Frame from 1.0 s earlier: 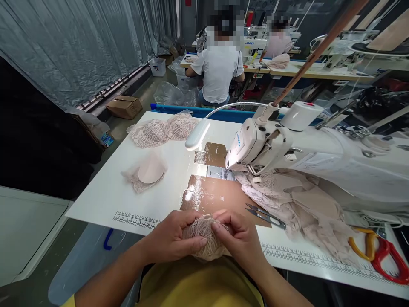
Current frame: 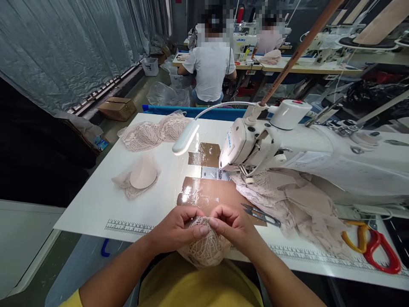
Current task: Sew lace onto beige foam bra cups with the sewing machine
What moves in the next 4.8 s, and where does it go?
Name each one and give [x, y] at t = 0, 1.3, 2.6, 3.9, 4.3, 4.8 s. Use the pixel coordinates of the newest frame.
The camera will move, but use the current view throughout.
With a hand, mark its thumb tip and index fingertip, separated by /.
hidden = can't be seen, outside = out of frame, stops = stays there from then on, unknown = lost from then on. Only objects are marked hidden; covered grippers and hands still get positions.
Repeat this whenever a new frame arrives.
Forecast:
beige foam bra cup with lace: [204, 242] [203, 200] [200, 175] [176, 178] [140, 176] [140, 176]
beige foam bra cup with lace: [140, 177] [140, 177] [140, 177] [218, 219] [218, 215] [212, 222]
left hand: [208, 227]/[205, 230] [222, 190]/[223, 190] [214, 182]/[218, 171] [193, 203]/[194, 191] [205, 249]/[208, 205] [207, 256]/[209, 218]
right hand: [208, 220]/[213, 226] [229, 196]/[220, 192] [231, 193]/[218, 184] [224, 225]/[212, 207] [227, 239]/[224, 243] [227, 230]/[225, 231]

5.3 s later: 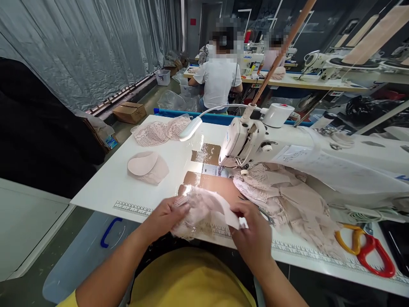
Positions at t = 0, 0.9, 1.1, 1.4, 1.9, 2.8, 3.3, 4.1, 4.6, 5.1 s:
beige foam bra cup with lace: [206, 213] [212, 233] [204, 230] [206, 228] [208, 230] [209, 225] [208, 229] [200, 181] [196, 180] [198, 175]
left hand: [190, 208]/[198, 206] [192, 218]/[200, 219] unknown
right hand: [233, 215]/[229, 213] [233, 209]/[222, 220] [225, 215]/[220, 221] [217, 216]/[223, 228] [211, 219]/[211, 218] [213, 197]/[212, 199] [216, 194]/[218, 200] [229, 187]/[219, 188] [227, 187]/[218, 181] [229, 188]/[219, 178]

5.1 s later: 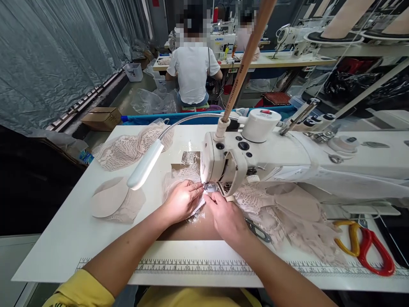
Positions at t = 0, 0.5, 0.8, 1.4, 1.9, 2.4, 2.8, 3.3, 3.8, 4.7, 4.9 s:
beige foam bra cup with lace: [183, 191] [185, 187] [190, 228] [192, 230] [189, 221] [180, 209] [178, 211] [179, 210] [179, 209] [179, 208] [179, 203]
left hand: [202, 197]/[207, 192] [193, 193]/[201, 183] [186, 228]/[202, 232] [203, 214]/[207, 199] [198, 208]/[206, 193] [197, 212]/[196, 216] [192, 212]/[194, 216] [194, 219]/[203, 218] [192, 219]/[202, 219] [191, 221]/[204, 208] [191, 216]/[203, 204]
right hand: [217, 206]/[205, 195] [217, 205]/[205, 197] [215, 207]/[204, 202] [215, 207]/[206, 201] [214, 204]/[205, 195] [220, 203]/[209, 202] [217, 219]/[207, 221] [224, 232]/[207, 220] [225, 232]/[207, 222] [222, 225]/[208, 216] [222, 222]/[208, 215]

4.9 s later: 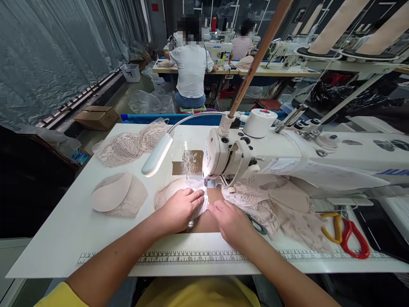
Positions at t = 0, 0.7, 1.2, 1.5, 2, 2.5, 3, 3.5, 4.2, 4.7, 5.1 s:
beige foam bra cup with lace: [181, 198] [181, 181] [180, 178] [179, 177] [187, 209] [187, 208] [186, 204] [186, 203] [187, 197] [187, 188] [187, 183]
left hand: [193, 210]/[204, 199] [196, 194]/[206, 190] [193, 189]/[206, 183] [194, 188]/[203, 182] [198, 195]/[201, 193] [202, 198]/[206, 190] [200, 196]/[204, 189] [201, 201]/[205, 194] [201, 198]/[207, 190] [200, 197]/[207, 191] [201, 193]/[207, 188]
right hand: [222, 215]/[209, 209] [216, 199]/[206, 192] [217, 199]/[205, 188] [216, 198]/[206, 189] [214, 198]/[205, 193] [213, 198]/[205, 193] [211, 200]/[205, 197] [209, 204]/[209, 209] [214, 197]/[206, 191] stops

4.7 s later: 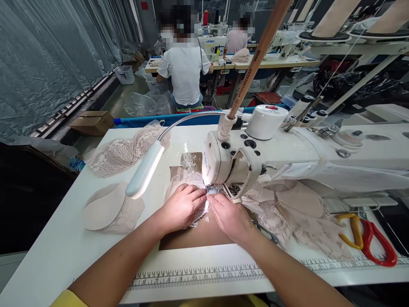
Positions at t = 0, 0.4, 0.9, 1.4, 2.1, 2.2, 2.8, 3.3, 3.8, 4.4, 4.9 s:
beige foam bra cup with lace: [187, 196] [186, 190] [186, 190] [185, 190] [183, 189] [183, 189] [182, 191] [181, 190] [180, 184] [181, 176] [168, 174]
left hand: [201, 206]/[209, 198] [202, 201]/[209, 194] [203, 209]/[209, 199] [204, 207]/[209, 200] [205, 207]/[210, 199] [205, 206]/[210, 196] [204, 207]/[207, 205] [205, 209]/[208, 205] [202, 200]/[207, 192] [191, 185]/[193, 175] [151, 186]/[140, 172]
right hand: [216, 204]/[207, 195] [215, 203]/[207, 197] [217, 202]/[208, 192] [217, 203]/[207, 195] [217, 206]/[206, 199] [217, 204]/[207, 197] [216, 207]/[206, 199] [218, 211]/[208, 208] [217, 204]/[207, 195] [215, 204]/[206, 199] [215, 207]/[207, 200]

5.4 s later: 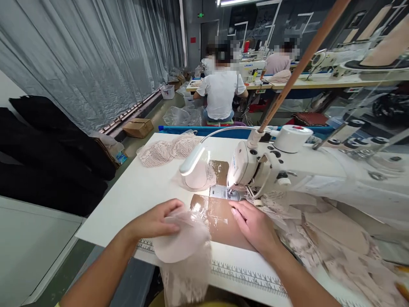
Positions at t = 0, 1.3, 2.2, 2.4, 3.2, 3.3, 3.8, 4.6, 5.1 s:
beige foam bra cup with lace: [182, 247] [216, 227] [209, 212] [209, 213] [208, 209] [208, 209] [209, 206] [210, 198] [210, 192]
left hand: [181, 226]/[185, 215] [224, 211]/[228, 204] [220, 204]/[227, 201] [224, 214]/[228, 206] [223, 206]/[231, 204] [224, 209]/[233, 206] [224, 207]/[232, 201] [222, 201]/[231, 195] [223, 210]/[230, 201]

